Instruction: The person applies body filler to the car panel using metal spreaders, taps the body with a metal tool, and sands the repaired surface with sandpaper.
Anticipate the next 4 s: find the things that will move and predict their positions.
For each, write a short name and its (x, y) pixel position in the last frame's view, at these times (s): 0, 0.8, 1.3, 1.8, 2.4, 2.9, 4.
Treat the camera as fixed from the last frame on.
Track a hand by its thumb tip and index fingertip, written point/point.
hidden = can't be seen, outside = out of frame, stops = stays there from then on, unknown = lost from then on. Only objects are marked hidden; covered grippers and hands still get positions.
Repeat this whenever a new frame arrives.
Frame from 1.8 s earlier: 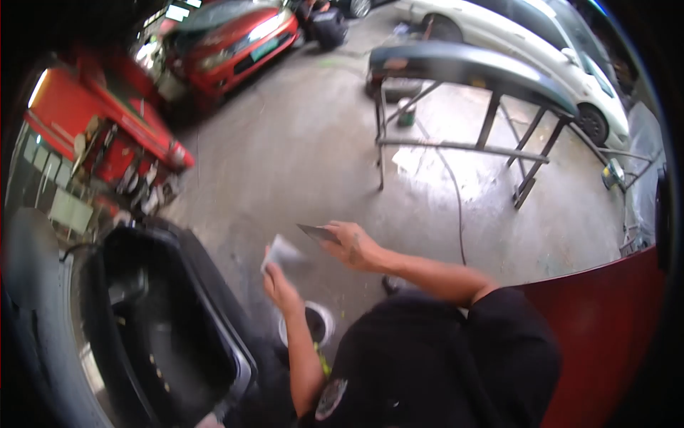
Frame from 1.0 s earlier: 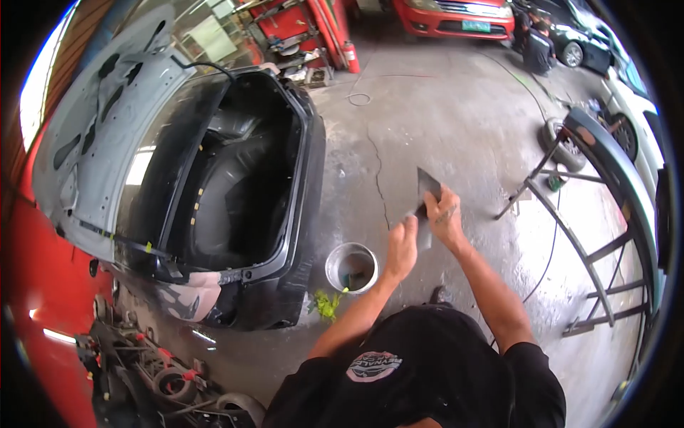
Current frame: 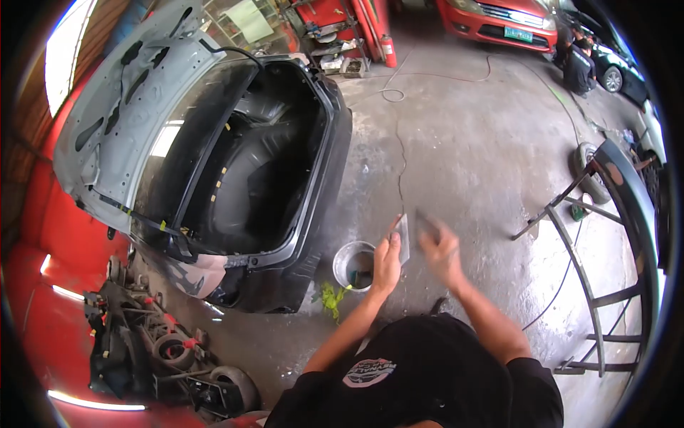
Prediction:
metal spreader: (402, 238) (428, 200) (428, 196) (428, 211) (412, 210) (423, 243) (417, 159)
metal spreader: (426, 226) (445, 223) (441, 226) (451, 204) (444, 223) (432, 238) (423, 139)
left hand: (404, 236)/(405, 221) (430, 212)/(425, 198) (424, 206)/(417, 195) (411, 209)/(410, 200) (402, 208)/(403, 200) (422, 228)/(434, 221) (416, 150)/(425, 153)
right hand: (426, 234)/(425, 223) (451, 221)/(448, 206) (446, 223)/(443, 205) (451, 212)/(449, 190) (460, 226)/(448, 205) (444, 260)/(426, 243) (434, 146)/(421, 130)

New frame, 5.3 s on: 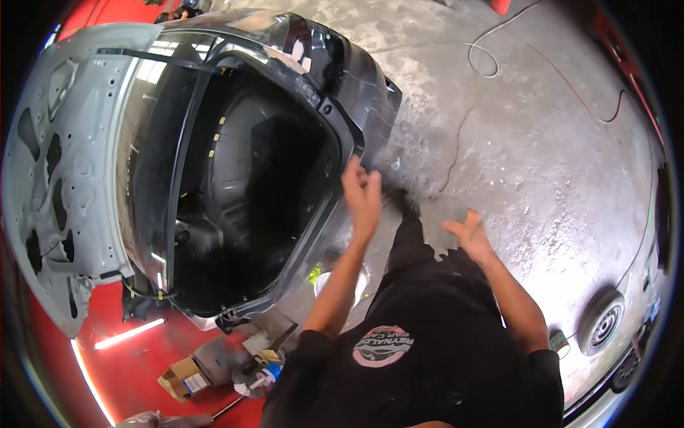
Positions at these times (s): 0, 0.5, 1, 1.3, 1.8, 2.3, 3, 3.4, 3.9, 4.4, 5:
metal spreader: (440, 229) (443, 195) (414, 168) (385, 130) (353, 134) (397, 116) (389, 133) (436, 136) (489, 100) (481, 70) (468, 69)
metal spreader: (442, 232) (443, 199) (411, 175) (380, 138) (376, 125) (412, 118) (413, 127) (439, 139) (490, 101) (483, 71) (470, 71)
left hand: (377, 175)/(359, 160) (309, 90)/(283, 74) (307, 103)/(291, 86) (337, 125)/(336, 112) (343, 121)/(352, 114) (387, 116)/(393, 100) (365, 118)/(375, 118) (308, 90)/(320, 87) (305, 90)/(314, 84) stops
right hand: (448, 222)/(448, 217) (445, 202)/(445, 193) (411, 173)/(414, 166) (378, 140)/(384, 137) (378, 131)/(377, 111) (417, 131)/(406, 106) (399, 134)/(401, 132) (436, 138)/(439, 132) (489, 99)/(489, 95) (483, 70)/(482, 69) (469, 68)/(466, 67)

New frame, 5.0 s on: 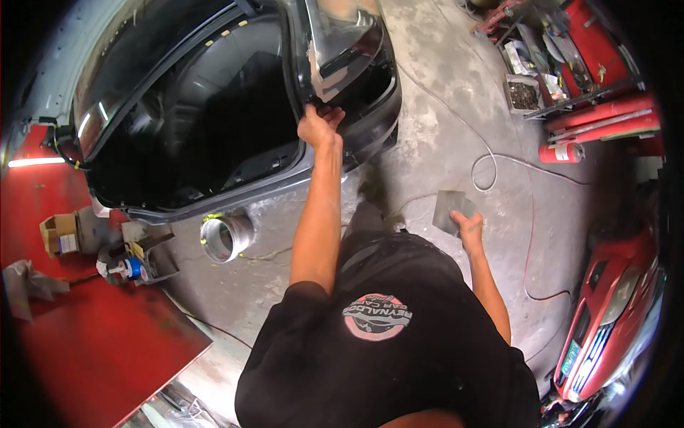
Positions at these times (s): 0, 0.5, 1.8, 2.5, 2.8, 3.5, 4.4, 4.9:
metal spreader: (453, 211) (445, 172) (476, 108) (469, 110) (478, 114) (463, 120) (494, 135) (493, 137)
metal spreader: (452, 214) (444, 175) (477, 111) (471, 113) (479, 116) (464, 122) (494, 137) (493, 139)
left hand: (309, 104)/(319, 105) (310, 105)/(321, 109) (307, 108)/(310, 109) (309, 111)/(310, 111) (307, 106)/(312, 107) (420, 107)/(410, 76) (393, 68)/(393, 33) (392, 41)/(388, 12)
right hand: (454, 213)/(455, 207) (444, 174)/(444, 172) (476, 110)/(475, 108) (469, 110)/(470, 109) (478, 114)/(477, 112) (466, 119)/(462, 122) (496, 134)/(492, 136) (495, 136)/(491, 137)

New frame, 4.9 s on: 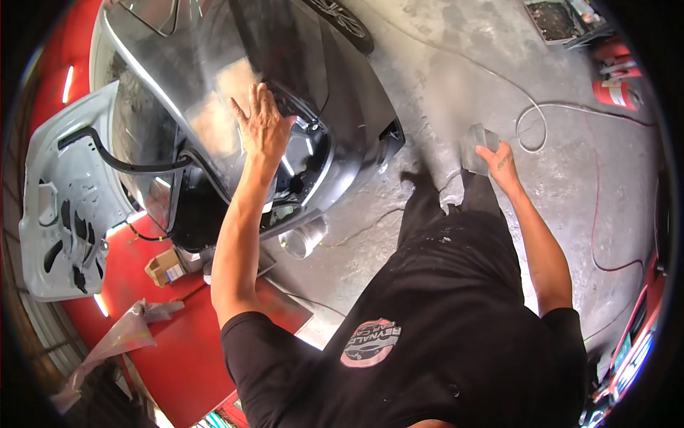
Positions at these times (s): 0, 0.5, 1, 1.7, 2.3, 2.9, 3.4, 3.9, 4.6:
metal spreader: (480, 148) (482, 146) (486, 151) (436, 156) (340, 208) (355, 215) (428, 129) (491, 66) (500, 27)
metal spreader: (480, 151) (482, 149) (485, 154) (436, 158) (380, 176) (354, 211) (436, 128) (495, 69) (502, 29)
left hand: (291, 119)/(267, 91) (290, 109)/(265, 81) (291, 112)/(265, 83) (375, 198)/(365, 180) (332, 203)/(340, 199) (350, 214)/(365, 202) (401, 119)/(419, 107) (483, 56)/(484, 58) (486, 6)/(490, 11)
right hand: (480, 148)/(480, 146) (484, 148)/(484, 144) (486, 152)/(485, 148) (441, 160)/(454, 158) (382, 195)/(376, 171) (365, 223)/(358, 201) (438, 92)/(446, 110) unknown

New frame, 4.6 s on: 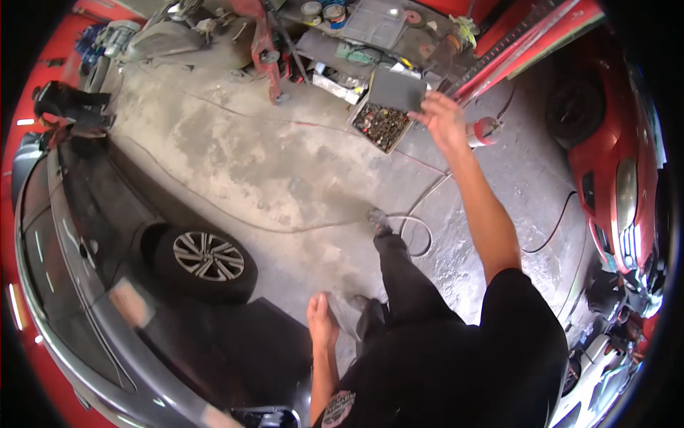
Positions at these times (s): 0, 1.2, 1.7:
metal spreader: (342, 315) outside outside
metal spreader: (344, 315) outside outside
sandpaper block with yellow backing: (398, 91) outside outside
left hand: (323, 297)/(328, 294) outside outside
right hand: (426, 102)/(424, 92) outside outside

